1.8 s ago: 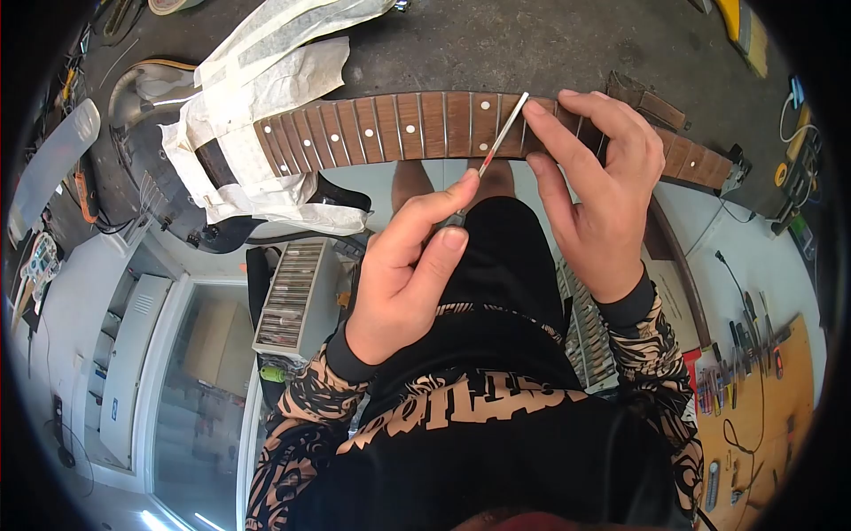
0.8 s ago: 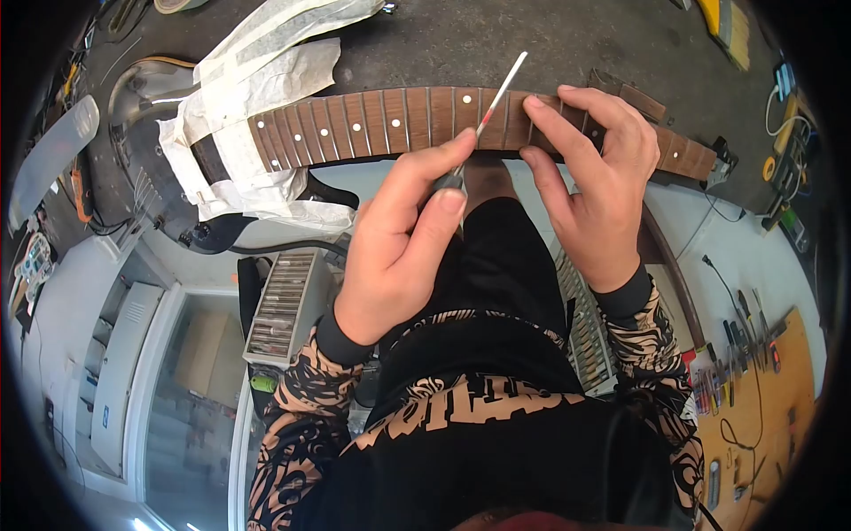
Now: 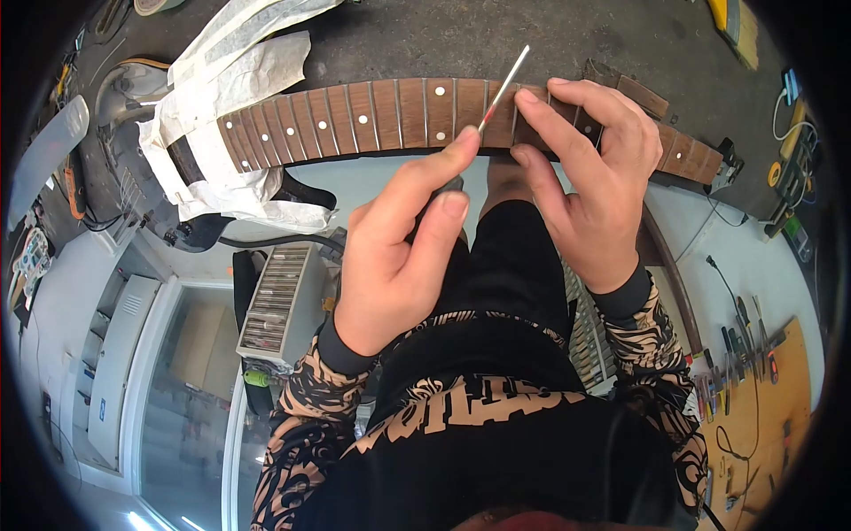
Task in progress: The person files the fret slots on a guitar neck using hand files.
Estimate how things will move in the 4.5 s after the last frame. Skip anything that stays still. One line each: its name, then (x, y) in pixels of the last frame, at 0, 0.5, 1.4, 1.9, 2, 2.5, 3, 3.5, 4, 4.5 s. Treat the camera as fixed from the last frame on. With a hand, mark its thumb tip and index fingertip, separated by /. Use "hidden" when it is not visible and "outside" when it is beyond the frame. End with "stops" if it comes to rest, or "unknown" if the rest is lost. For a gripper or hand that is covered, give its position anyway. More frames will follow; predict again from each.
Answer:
thin metal fret file with dark handle: (488, 115) (489, 91) (530, 115) (511, 146) (528, 112) (532, 154) (535, 148) (559, 150) (557, 137) (599, 129)
left hand: (456, 199)/(466, 139) (455, 179)/(466, 111) (498, 202)/(517, 142) (487, 228)/(490, 173) (493, 199)/(503, 143) (507, 241)/(506, 177) (505, 242)/(505, 180) (518, 238)/(523, 180) (522, 231)/(525, 170) (561, 208)/(577, 147)
right hand: (532, 151)/(524, 100) (536, 150)/(525, 99) (570, 152)/(555, 108) (568, 151)/(552, 106) (568, 150)/(555, 106) (579, 154)/(578, 112) (582, 157)/(580, 112) (591, 159)/(599, 118) (595, 159)/(604, 120) (611, 161)/(625, 122)

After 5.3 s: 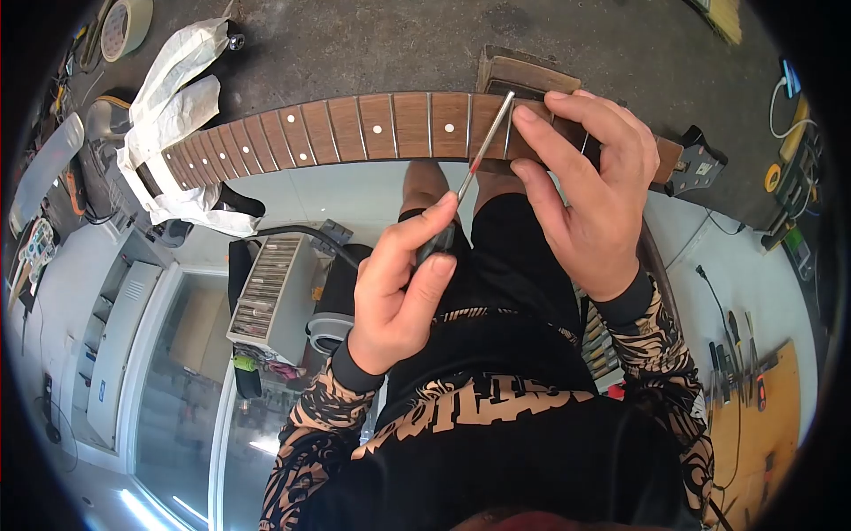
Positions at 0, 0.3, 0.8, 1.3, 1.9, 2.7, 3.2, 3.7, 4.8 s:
thin metal fret file with dark handle: (475, 165) (510, 120) (533, 137) (523, 148) (551, 169) (592, 137) (602, 154) (591, 165) (615, 166)
left hand: (443, 259)/(438, 203) (466, 212)/(477, 148) (498, 219)/(511, 160) (486, 243)/(493, 178) (515, 257)/(521, 201) (541, 215)/(567, 154) (567, 232)/(582, 178) (555, 256)/(562, 198) (581, 252)/(584, 198)
right hand: (530, 166)/(522, 118) (541, 167)/(539, 119) (561, 164)/(563, 121) (563, 163)/(565, 121) (590, 170)/(597, 133) (595, 171)/(609, 135) (615, 174)/(632, 141) (618, 176)/(634, 141) (647, 181)/(667, 152)

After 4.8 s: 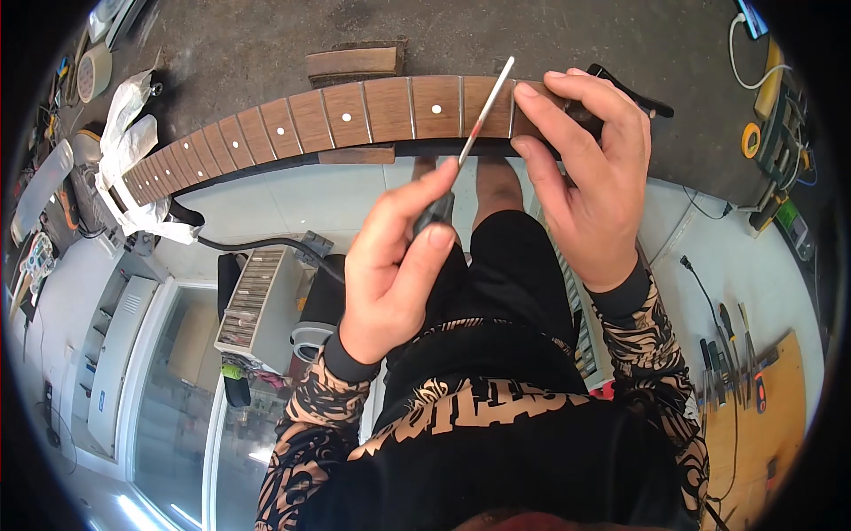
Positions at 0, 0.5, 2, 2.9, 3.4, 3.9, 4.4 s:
thin metal fret file with dark handle: (476, 130) (498, 101) (577, 136) (570, 134) (578, 144) (572, 131) (533, 126)
left hand: (442, 234)/(441, 173) (457, 201)/(458, 126) (547, 50)/(555, 15) (400, 3)/outside outside outside outside
right hand: (531, 142)/(525, 94) (532, 142)/(524, 90) (609, 215)/(598, 165) (604, 206)/(594, 157) (604, 212)/(594, 165) (602, 203)/(593, 151) (575, 207)/(560, 147)

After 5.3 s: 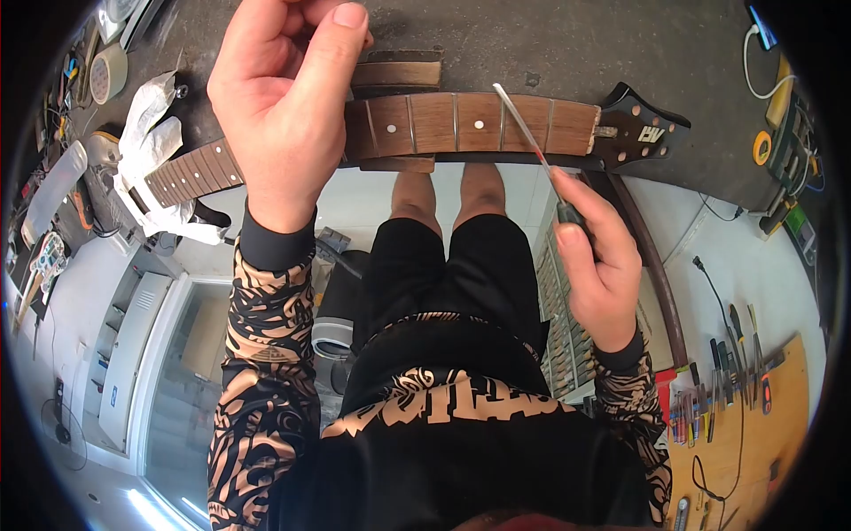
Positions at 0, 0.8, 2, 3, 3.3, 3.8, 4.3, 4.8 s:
thin metal fret file with dark handle: (539, 151) (538, 139) (490, 126) (498, 144) (442, 130) (426, 112) (468, 145) (432, 143)
left hand: (358, 5)/outside (347, 7)/outside (326, 5)/outside (310, 6)/outside (253, 19)/outside (227, 73)/(217, 34) (216, 73)/(203, 36) (208, 76)/(194, 38)
right hand: (563, 228)/(557, 179) (562, 212)/(556, 159) (531, 205)/(511, 144) (522, 221)/(510, 165) (490, 210)/(461, 149) (491, 188)/(444, 127) (495, 225)/(481, 170) (465, 218)/(452, 161)

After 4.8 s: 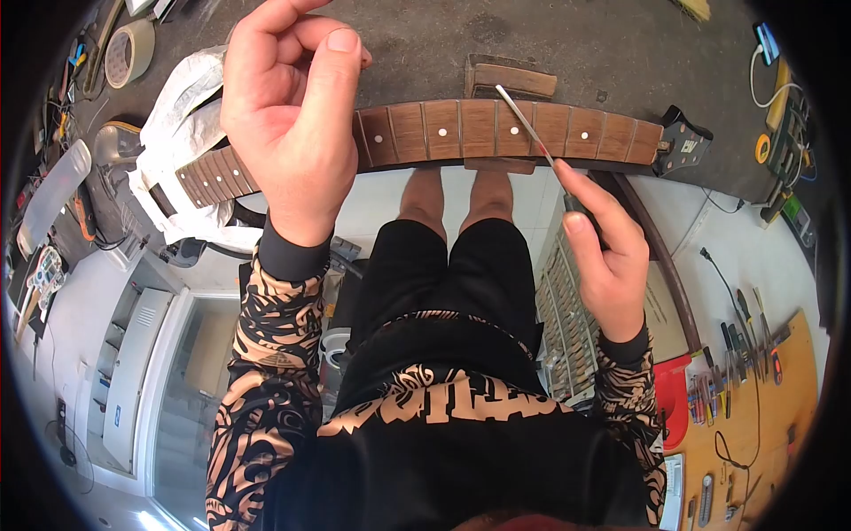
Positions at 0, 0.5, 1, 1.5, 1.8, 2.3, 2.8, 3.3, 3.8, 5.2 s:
thin metal fret file with dark handle: (543, 147) (521, 131) (467, 128) (487, 122) (497, 138) (458, 117) (417, 119) (483, 152) (447, 145) (388, 129)
left hand: (341, 35)/outside (334, 41)/outside (329, 26)/outside (329, 29)/outside (322, 32)/outside (298, 34)/outside (251, 69)/(223, 28) (243, 74)/(213, 31) (238, 63)/(210, 26) (221, 75)/(194, 37)
right hand: (568, 216)/(565, 165) (550, 204)/(535, 150) (529, 191)/(491, 136) (535, 203)/(505, 145) (523, 210)/(510, 155) (511, 195)/(475, 134) (494, 186)/(440, 133) (512, 221)/(501, 169) (483, 211)/(462, 157) (445, 199)/(394, 147)

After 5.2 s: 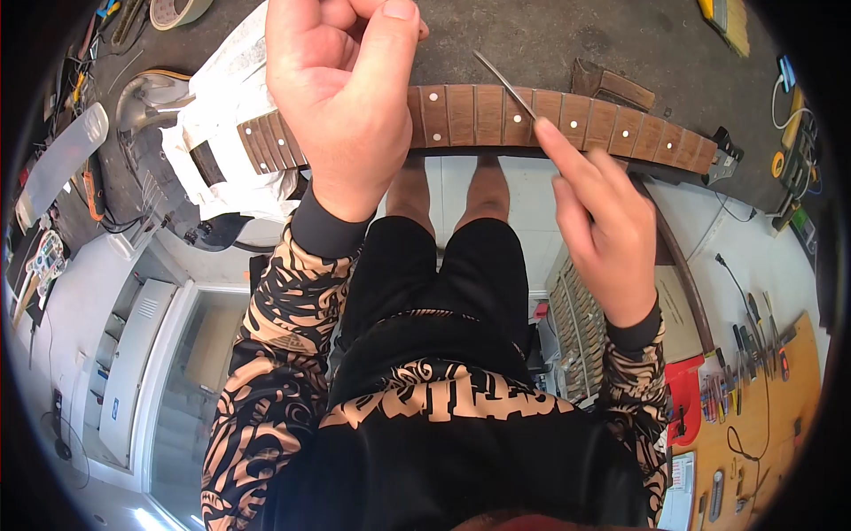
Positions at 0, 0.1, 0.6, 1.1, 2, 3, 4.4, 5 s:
thin metal fret file with dark handle: (529, 112) (500, 101) (537, 125) (510, 120) (489, 116) (442, 90) (475, 109) (446, 111)
left hand: outside outside (397, 1)/outside (350, 8)/outside (324, 17)/outside (336, 20)/outside (305, 37)/outside (292, 35)/outside
right hand: (570, 186)/(544, 130) (565, 173)/(524, 115) (566, 200)/(553, 144) (542, 190)/(521, 132) (524, 190)/(500, 130) (504, 163)/(454, 101) (507, 174)/(496, 125) (492, 179)/(472, 128)

